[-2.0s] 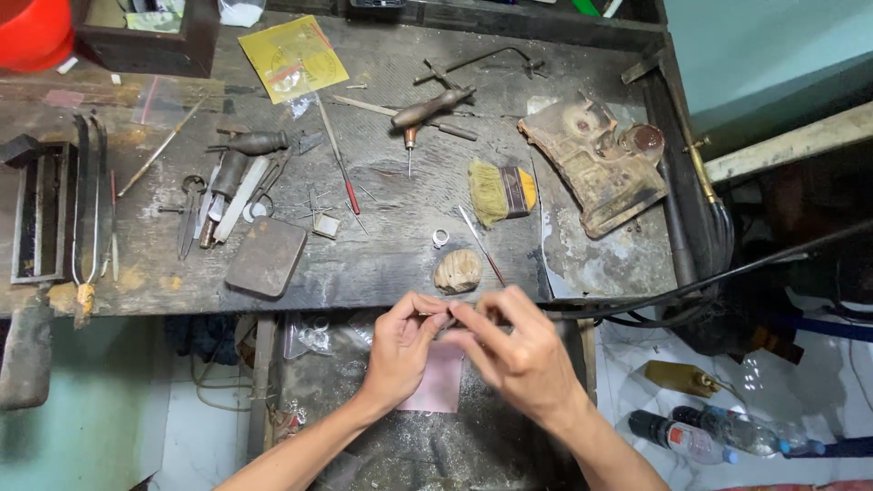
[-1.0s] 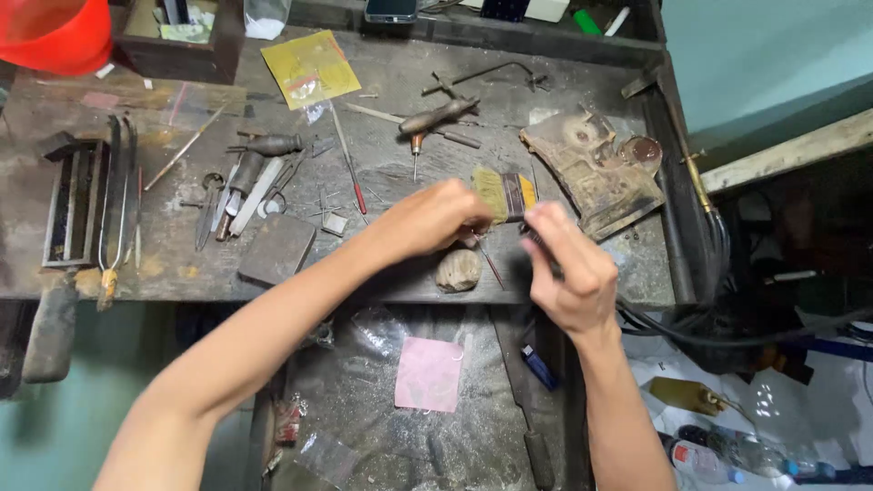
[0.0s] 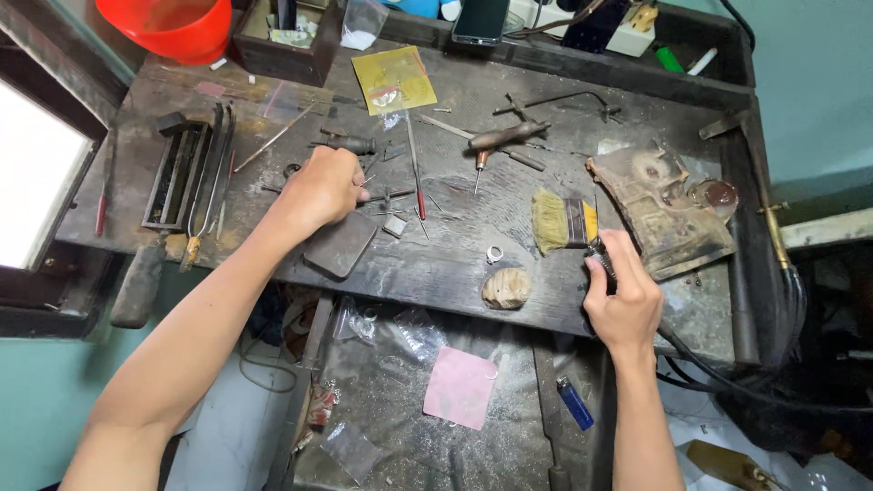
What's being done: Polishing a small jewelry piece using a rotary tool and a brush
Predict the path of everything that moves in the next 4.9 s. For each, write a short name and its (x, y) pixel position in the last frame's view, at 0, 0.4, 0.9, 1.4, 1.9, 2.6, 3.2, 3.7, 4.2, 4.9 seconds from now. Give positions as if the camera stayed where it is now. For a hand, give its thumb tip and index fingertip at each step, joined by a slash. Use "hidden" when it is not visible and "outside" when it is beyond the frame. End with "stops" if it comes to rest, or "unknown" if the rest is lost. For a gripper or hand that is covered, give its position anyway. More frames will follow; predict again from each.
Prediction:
rotary tool handpiece with flexible shaft: (603, 259) (599, 262) (600, 262) (577, 293) (574, 305) (556, 303) (557, 303) (552, 309) stops
small gray sanding bit: (387, 199) (387, 199) (420, 219) (464, 245) (525, 282) (515, 289) (515, 290) (512, 295) (514, 300) (514, 304)
left hand: (363, 201)/(360, 194) (371, 188)/(364, 188) (389, 194)/(384, 201) (510, 277)/(521, 267) (532, 288)/(539, 287) (531, 309)/(533, 262) (529, 304)/(530, 286) (528, 309)/(531, 291) (531, 319)/(529, 300) (530, 322)/(526, 304)
right hand: (587, 255)/(598, 234) (586, 254)/(596, 233) (588, 255)/(598, 235) (556, 293)/(570, 261) (555, 308)/(568, 277) (541, 308)/(549, 275) (576, 305)/(550, 291) (558, 315)/(539, 307) (544, 327)/(553, 320) (585, 355)/(546, 302)

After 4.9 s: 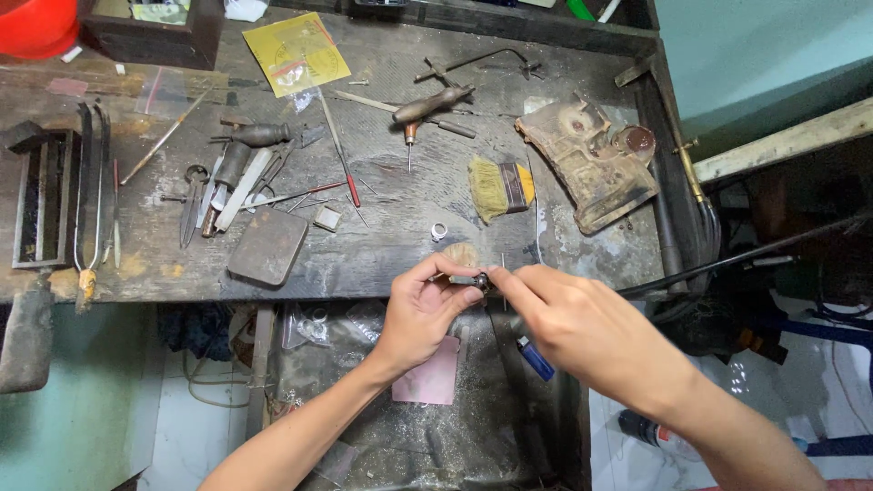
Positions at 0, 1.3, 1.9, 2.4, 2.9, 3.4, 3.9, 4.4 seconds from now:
rotary tool handpiece with flexible shaft: (496, 284) (490, 280) (493, 281) (485, 274) (474, 275) (461, 272) stops
small metal chuck key: (503, 280) (486, 280) (464, 196) (449, 147) stops
small gray sanding bit: (460, 280) (455, 274) (440, 270) (437, 264) (422, 265) stops
left hand: (479, 294)/(473, 277) (470, 280)/(452, 291) (450, 272)/(448, 272) (446, 267)/(452, 255) (437, 265)/(442, 256) stops
right hand: (535, 317)/(491, 272) (490, 274)/(496, 285) (464, 206)/(461, 189) (464, 270)/(460, 262) (458, 255)/(452, 259) (456, 266)/(454, 268) (451, 264)/(462, 275) (455, 254)/(460, 261)

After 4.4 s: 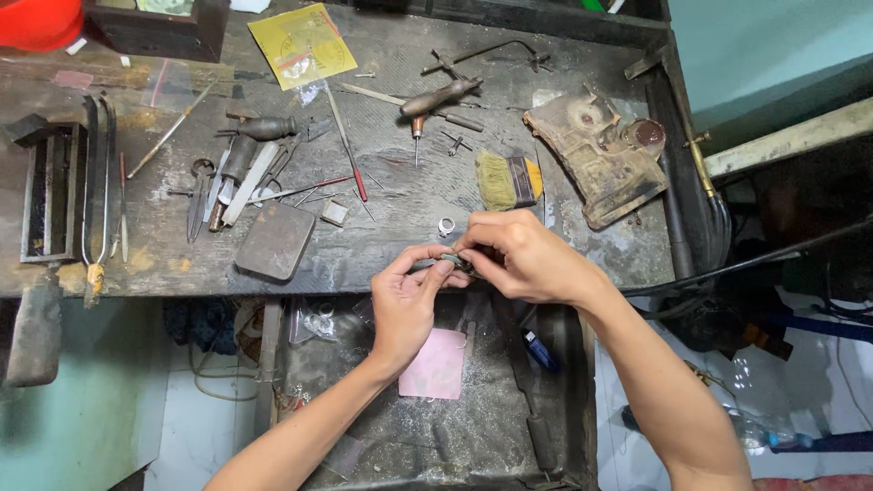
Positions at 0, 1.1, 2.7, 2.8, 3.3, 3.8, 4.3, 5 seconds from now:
rotary tool handpiece with flexible shaft: (473, 270) (482, 266) (492, 278) (493, 279) (489, 282) (502, 278) (523, 219) (523, 224)
silver ring: (446, 225) (446, 225) (446, 225) (446, 225) (446, 225) (446, 225) (453, 222) (464, 218)
small gray sanding bit: (426, 263) (425, 264) (427, 265) (426, 264) (434, 271) (465, 236) (493, 205) (494, 207)
left hand: (447, 261)/(452, 252) (446, 259)/(451, 252) (442, 267)/(440, 263) (443, 268)/(440, 266) (445, 271)/(443, 268) (432, 263)/(438, 271) (456, 232)/(464, 224) (472, 227)/(476, 201)
right hand: (464, 252)/(469, 259) (452, 272)/(455, 264) (315, 423)/(315, 393) (176, 413)/(90, 340) (502, 314)/(514, 286) (511, 284)/(512, 253) (522, 232)/(532, 208) (521, 234)/(527, 208)

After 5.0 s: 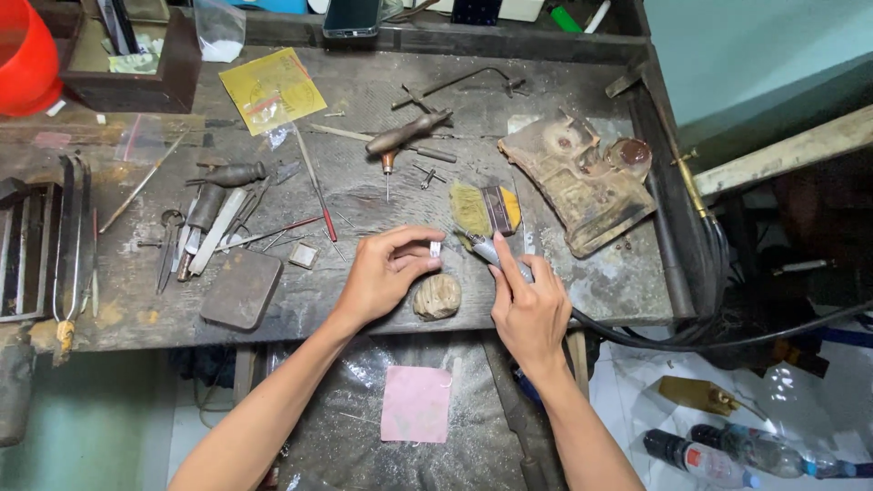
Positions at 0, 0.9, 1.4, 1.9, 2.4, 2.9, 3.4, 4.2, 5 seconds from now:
rotary tool handpiece with flexible shaft: (494, 255) (489, 279) (474, 279) (475, 272) stops
small gray sanding bit: (462, 239) (461, 268) hidden hidden hidden hidden hidden hidden hidden
right hand: (492, 266)/(496, 239) (497, 288)/(492, 277) (483, 289)/(476, 277) (486, 283)/(479, 273) stops

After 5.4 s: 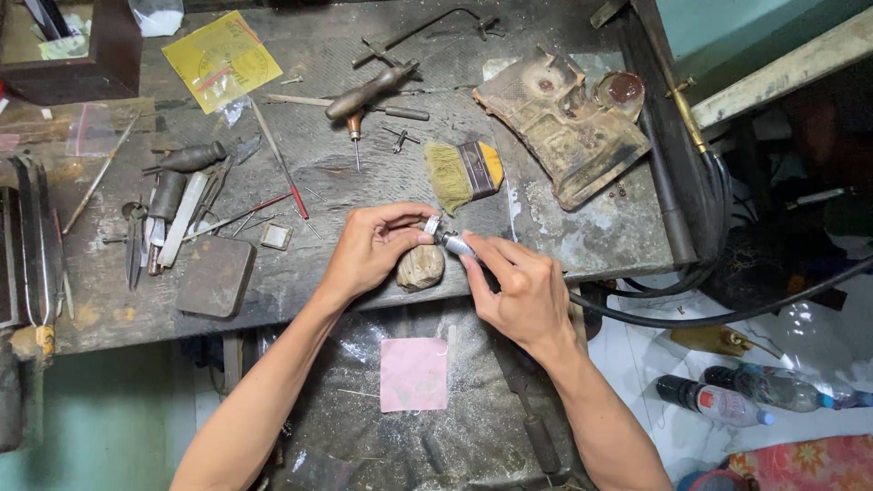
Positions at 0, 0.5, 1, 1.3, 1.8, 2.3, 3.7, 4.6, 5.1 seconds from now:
rotary tool handpiece with flexible shaft: (460, 244) (482, 241) (478, 238) (476, 238) (467, 244) stops
silver ring: (431, 225) (420, 212) (417, 209) (411, 207) (427, 219) (429, 225) stops
left hand: (432, 238)/(435, 211) (425, 227)/(426, 194) (413, 215)/(422, 189) (417, 222)/(416, 190) (427, 232)/(431, 206) (430, 238)/(434, 212) stops
right hand: (467, 257)/(463, 243) (482, 252)/(480, 237) (482, 247)/(480, 233) (479, 246)/(478, 232) (471, 255)/(470, 242) stops

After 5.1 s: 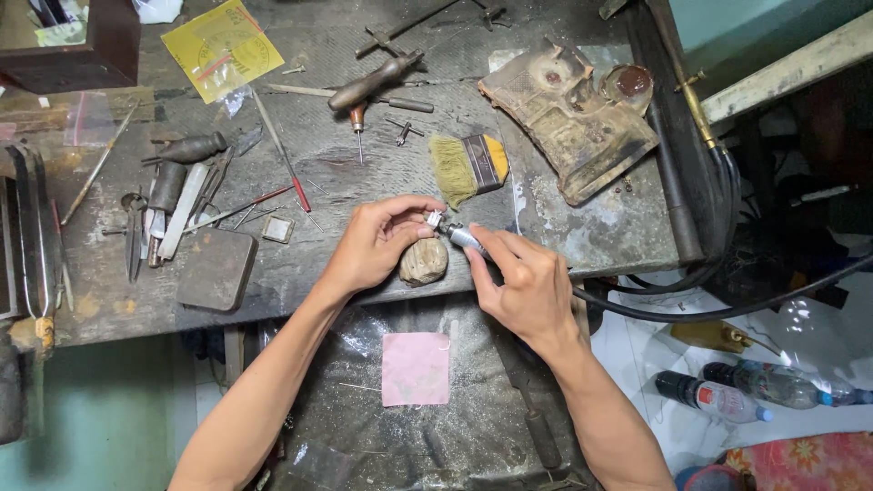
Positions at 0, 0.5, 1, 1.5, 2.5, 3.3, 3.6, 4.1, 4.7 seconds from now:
rotary tool handpiece with flexible shaft: (465, 239) (462, 242) (464, 239) (468, 244) (463, 245) (464, 243) (464, 244) (463, 246) (491, 255)
right hand: (470, 250)/(468, 236) (468, 252)/(466, 239) (469, 250)/(467, 236) (474, 255)/(472, 239) (467, 257)/(469, 241) (466, 255)/(469, 237) (466, 257)/(469, 240) (467, 258)/(469, 239) (489, 263)/(494, 245)

